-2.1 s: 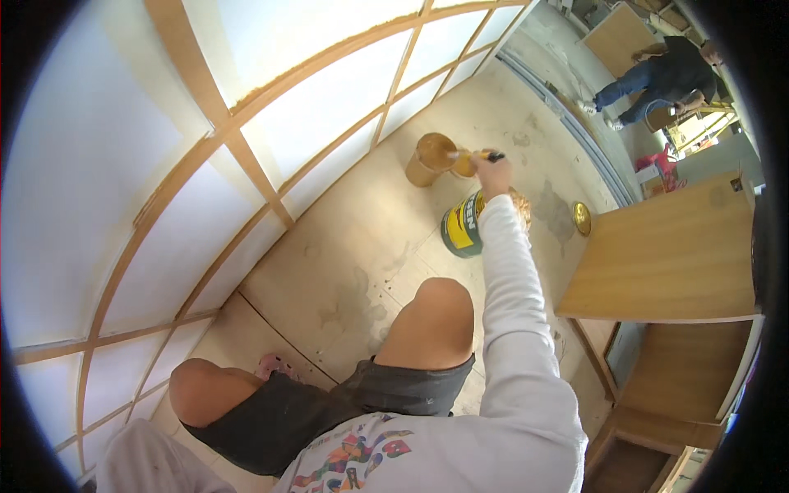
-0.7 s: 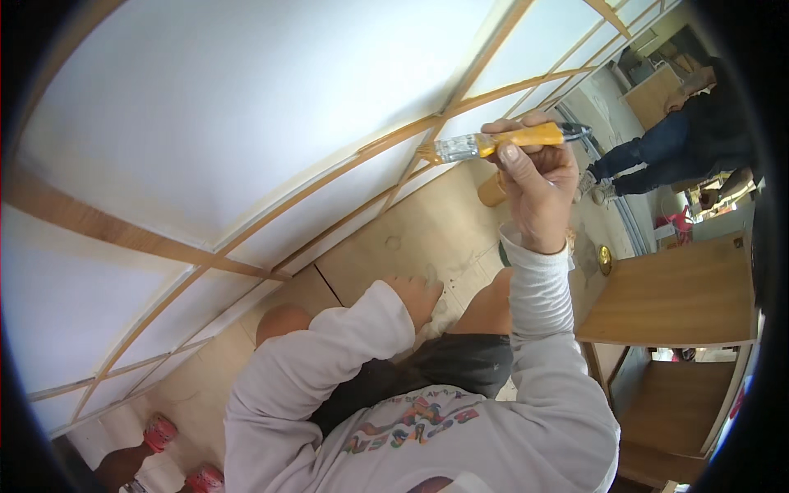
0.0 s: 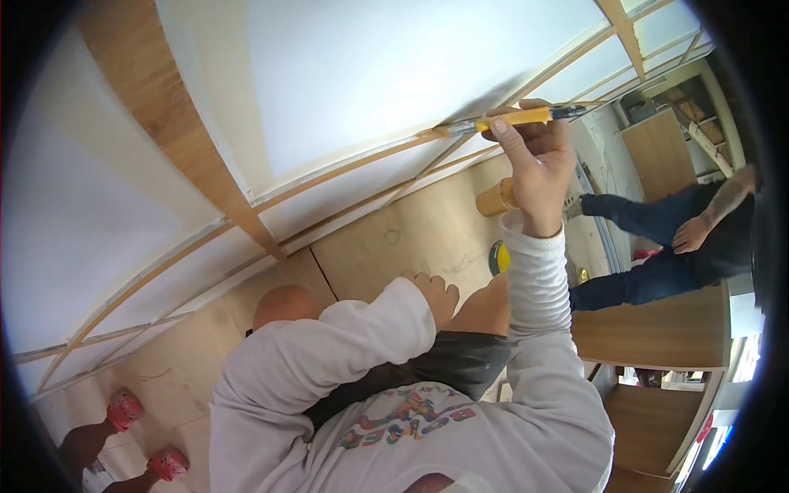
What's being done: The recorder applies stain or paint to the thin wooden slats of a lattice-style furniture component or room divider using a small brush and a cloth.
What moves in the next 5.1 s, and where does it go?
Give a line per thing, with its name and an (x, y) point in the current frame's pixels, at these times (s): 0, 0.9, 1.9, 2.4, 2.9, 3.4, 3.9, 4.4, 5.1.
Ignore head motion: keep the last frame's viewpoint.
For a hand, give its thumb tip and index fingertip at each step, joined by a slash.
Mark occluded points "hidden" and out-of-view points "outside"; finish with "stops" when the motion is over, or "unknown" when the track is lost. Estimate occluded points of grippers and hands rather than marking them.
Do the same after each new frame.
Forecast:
small yellow-handled paintbrush: (505, 120) (514, 123) (414, 167) (534, 186) (536, 194) (518, 198) (526, 201) (528, 204) (527, 208)
left hand: (433, 319)/(441, 293) (431, 312)/(439, 296) (425, 324)/(436, 301) (412, 332)/(426, 299) (406, 323)/(421, 290) (399, 336)/(419, 296) (396, 334)/(417, 292) (396, 328)/(414, 292) (399, 327)/(419, 287)
right hand: (498, 122)/(516, 101) (499, 124)/(524, 110) (410, 172)/(432, 147) (515, 189)/(536, 175) (531, 191)/(539, 188) (514, 195)/(522, 194) (529, 199)/(534, 200) (526, 203)/(532, 207) (528, 204)/(532, 209)

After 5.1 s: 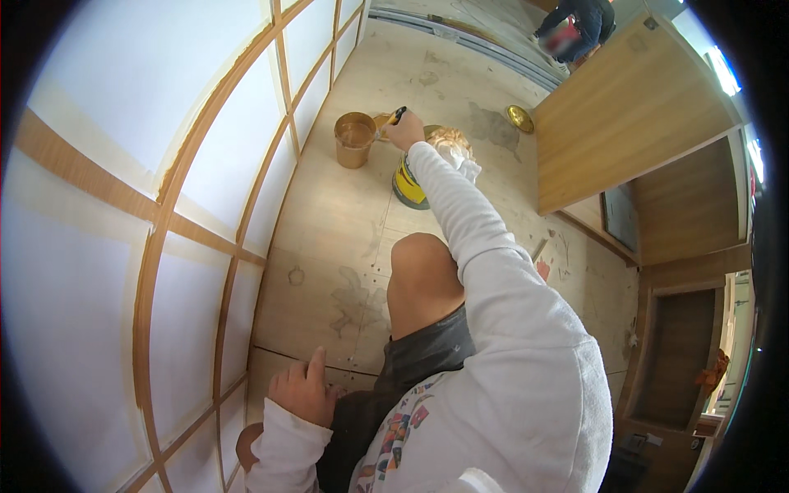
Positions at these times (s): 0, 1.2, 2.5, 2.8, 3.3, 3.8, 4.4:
small yellow-handled paintbrush: (390, 122) (135, 420) (122, 428) (130, 446) (144, 472) (138, 469) (132, 469)
left hand: (335, 389)/(318, 349) (351, 373)/(347, 352) (345, 399)/(341, 372) (345, 404)/(340, 374) (355, 405)/(352, 369) (361, 393)/(359, 356) (359, 400)/(354, 364)
right hand: (386, 119)/(396, 118) (137, 425)/(103, 402) (124, 431)/(95, 415) (137, 442)/(112, 445) (152, 472)/(137, 472) (146, 468)/(122, 465) (143, 468)/(115, 465)

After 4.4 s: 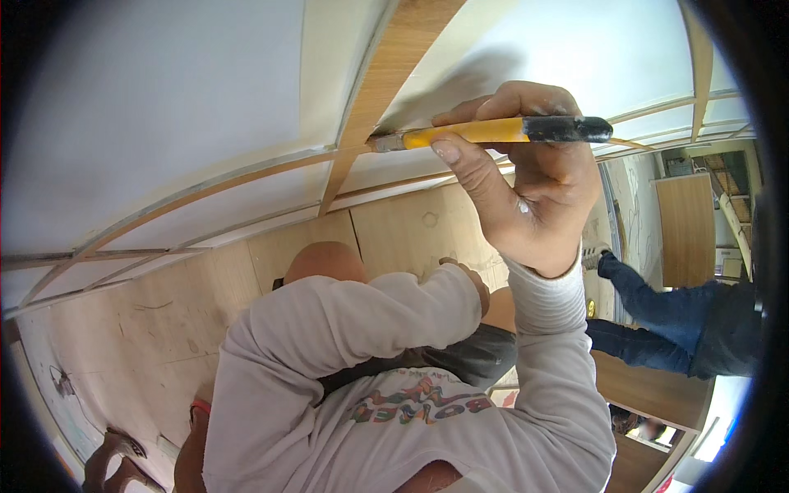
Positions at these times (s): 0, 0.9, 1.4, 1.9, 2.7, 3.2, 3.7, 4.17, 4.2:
small yellow-handled paintbrush: (475, 133) (499, 155) (481, 137) (594, 156) (603, 141) (592, 144) (525, 268) (466, 259) (470, 262)
left hand: (451, 325)/(468, 303) (446, 323)/(460, 305) (452, 315)/(459, 299) (443, 315)/(455, 295) (450, 302)/(454, 290) (446, 306)/(451, 294) (531, 276)/(529, 282) (472, 260)/(469, 276) (476, 261)/(472, 276)
right hand: (447, 145)/(481, 102) (484, 159)/(522, 136) (468, 147)/(496, 113) (588, 151)/(602, 145) (596, 136)/(614, 136) (590, 143)/(609, 136) (527, 286)/(548, 282) (555, 262)/(559, 257) (559, 265)/(562, 261)

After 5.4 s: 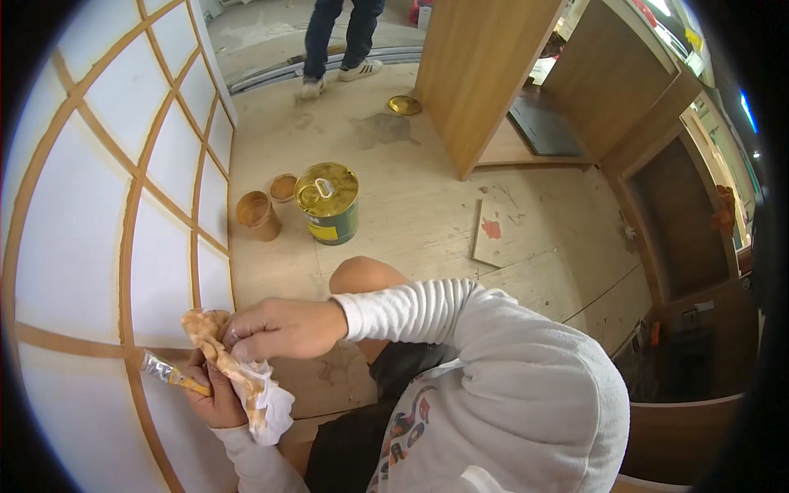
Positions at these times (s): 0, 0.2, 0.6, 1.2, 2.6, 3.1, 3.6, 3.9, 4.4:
small yellow-handled paintbrush: (182, 381) (184, 406) (189, 440) (201, 455) (207, 436) (190, 442) (200, 452) (197, 443) (199, 460)
stained white cloth: (244, 373) (236, 391) (231, 424) (212, 422) (252, 404) (228, 415) (237, 388) (238, 425) (240, 415)
left hand: (218, 356)/(210, 370) (207, 381)/(201, 394) (214, 411)/(204, 425) (228, 431)/(217, 443) (230, 404)/(220, 425) (212, 412)/(208, 431) (219, 423)/(218, 442) (222, 415)/(215, 434) (221, 428)/(217, 449)
right hand: (250, 369)/(240, 353) (234, 387)/(222, 367) (215, 412)/(203, 402) (204, 416)/(190, 403) (226, 384)/(231, 381) (230, 423)/(209, 407) (214, 369)/(198, 354) (239, 423)/(213, 417) (220, 399)/(204, 384)

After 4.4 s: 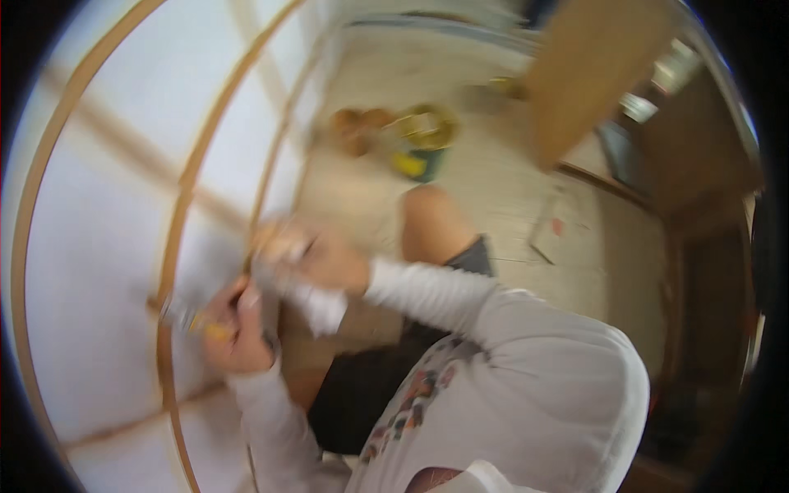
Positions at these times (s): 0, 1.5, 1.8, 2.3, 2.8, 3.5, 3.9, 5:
small yellow-handled paintbrush: (207, 325) (260, 467) (257, 473) (252, 469) (240, 458) (209, 348) (278, 232) (405, 65)
stained white cloth: (296, 274) (183, 343) (183, 370) (222, 391) (268, 401) (361, 169) (427, 127) (418, 127)
left hand: (250, 298)/(235, 319) (276, 437)/(275, 460) (270, 442)/(272, 463) (261, 437)/(265, 460) (250, 415)/(251, 441) (240, 323)/(238, 338) (269, 223)/(298, 229) (349, 284)/(345, 277)
right hand: (267, 264)/(258, 241) (198, 330)/(168, 320) (201, 365)/(166, 357) (201, 372)/(187, 364) (280, 402)/(265, 389) (357, 182)/(342, 159) (421, 128)/(422, 113) (397, 67)/(401, 62)

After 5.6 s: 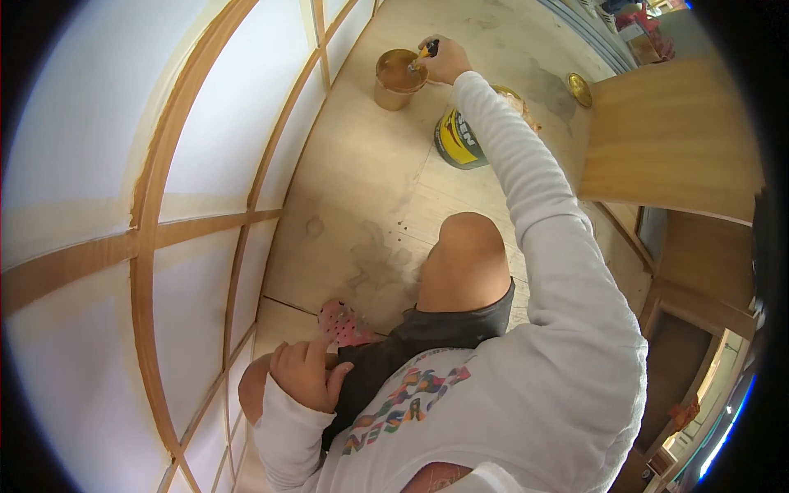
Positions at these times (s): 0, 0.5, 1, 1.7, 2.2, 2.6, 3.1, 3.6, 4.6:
small yellow-handled paintbrush: (422, 54) (379, 69) (453, 35) (455, 56) (460, 46) outside hidden hidden hidden
left hand: (346, 365)/(328, 340) (318, 371)/(301, 340) (364, 350)/(353, 316) (393, 348)/(381, 311) (376, 335)/(355, 318) (371, 290)/(360, 273) (337, 324)/(319, 300) (310, 318)/(302, 307) (318, 321)/(293, 291)
right hand: (417, 57)/(421, 45) (384, 72)/(382, 62) (456, 29)/(454, 30) (452, 50)/(455, 48) (465, 43)/(461, 38) outside unknown

